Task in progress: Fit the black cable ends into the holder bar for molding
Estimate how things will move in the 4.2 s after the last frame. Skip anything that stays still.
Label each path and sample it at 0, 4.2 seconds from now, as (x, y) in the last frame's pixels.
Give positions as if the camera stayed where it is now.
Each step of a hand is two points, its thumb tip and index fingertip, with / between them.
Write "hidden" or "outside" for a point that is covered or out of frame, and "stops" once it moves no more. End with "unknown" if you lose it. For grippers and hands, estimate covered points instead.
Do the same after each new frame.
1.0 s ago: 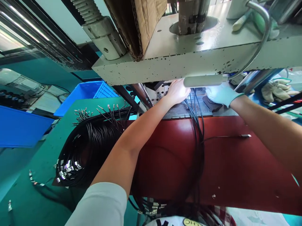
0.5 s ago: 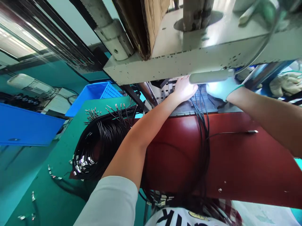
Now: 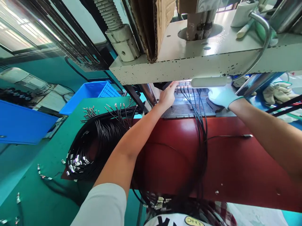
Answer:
left hand: (170, 92)/(180, 84) (148, 180)/(143, 167)

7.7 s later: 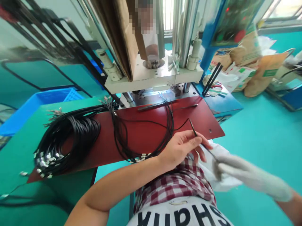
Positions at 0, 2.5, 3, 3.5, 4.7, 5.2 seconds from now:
slotted metal holder bar: (157, 106) (157, 106) (157, 106) (157, 106) (144, 113) (156, 110)
bunch of black cables: hidden (50, 117) outside (168, 155) (158, 151) (152, 147)
single black cable: (190, 120) hidden hidden hidden (166, 108) (166, 108)
left hand: (205, 137)/(208, 145) (36, 120)/(39, 116) unknown

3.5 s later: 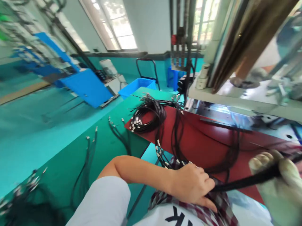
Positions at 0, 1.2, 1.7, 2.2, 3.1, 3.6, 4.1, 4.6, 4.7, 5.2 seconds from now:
slotted metal holder bar: (225, 126) (215, 129) (229, 133) (226, 131) (228, 131) (228, 132) (226, 129) (227, 130) (227, 130) (225, 126)
bunch of black cables: (226, 186) (219, 173) (217, 166) (215, 169) stops
left hand: (220, 219)/(206, 187) (218, 125)/(213, 133) (234, 128)/(231, 135) (231, 127)/(230, 134) (233, 125)/(228, 136) (231, 128)/(230, 136) (231, 128)/(225, 134) (232, 127)/(226, 135) (231, 126)/(226, 135) (228, 120)/(225, 131)
right hand: (282, 160)/(272, 149) (252, 142)/(240, 141) (222, 143)/(226, 153) (218, 147)/(222, 153) (226, 145)/(222, 146) (222, 144)/(226, 153) (235, 138)/(230, 141) (228, 140)/(225, 139) (228, 139)/(224, 139) (243, 154)/(242, 150)

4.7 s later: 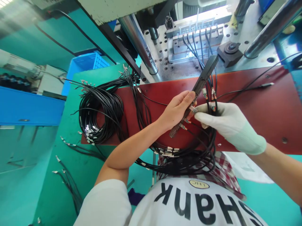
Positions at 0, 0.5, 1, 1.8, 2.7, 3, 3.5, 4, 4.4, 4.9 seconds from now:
slotted metal holder bar: (194, 97) (189, 92) (200, 99) (194, 104) (198, 106) (195, 106) (193, 101) (190, 104) (194, 105) (189, 104)
bunch of black cables: (187, 168) (189, 169) (203, 175) (192, 177) (192, 180) (189, 176) (188, 174) (188, 173) (189, 172) (187, 170)
left hand: (197, 91)/(195, 105) (190, 82)/(192, 102) (203, 86)/(201, 107) (198, 92)/(196, 108) (202, 96)/(201, 111) (198, 94)/(198, 110) (199, 99)/(191, 109) (193, 96)/(191, 109) (199, 100)/(193, 112) (192, 99)/(188, 111)
right hand: (196, 115)/(194, 112) (220, 125)/(219, 114) unknown

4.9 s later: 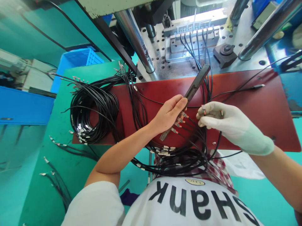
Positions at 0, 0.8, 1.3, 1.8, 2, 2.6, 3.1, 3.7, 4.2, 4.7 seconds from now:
slotted metal holder bar: (185, 102) (193, 108) (189, 107) (195, 112) (192, 111) (187, 109) (180, 106) (186, 112) (186, 115) (186, 115)
bunch of black cables: (183, 168) (183, 171) (183, 167) (185, 176) (183, 173) (179, 174) (176, 171) (180, 173) stops
left hand: (189, 98)/(184, 109) (198, 108)/(189, 115) (193, 103)/(188, 113) (200, 106)/(193, 118) (199, 107)/(190, 118) (198, 104)/(186, 114) (189, 100)/(184, 110) (194, 108)/(187, 118) (196, 112)/(186, 118) (195, 111)/(186, 119)
right hand: (200, 119)/(199, 114) (198, 114)/(197, 120) (234, 129)/(243, 126) (212, 117)/(211, 120) (203, 112)/(204, 119) (198, 115)/(200, 112) (199, 142)/(198, 142) (203, 113)/(204, 118) (202, 115)/(203, 114) (196, 123)/(198, 119)

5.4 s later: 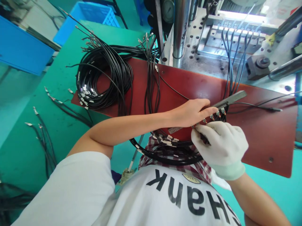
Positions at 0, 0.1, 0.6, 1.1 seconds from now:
slotted metal holder bar: (208, 111) (207, 111) (209, 112) (224, 123)
bunch of black cables: (180, 161) (180, 160) (181, 161) (186, 164)
left hand: (225, 109)/(205, 115) (225, 109)/(205, 115) (227, 109)/(209, 116) (246, 106)/(239, 112)
right hand: (199, 131)/(199, 129) (199, 132)/(200, 128) (204, 130)/(205, 128) (263, 132)/(258, 120)

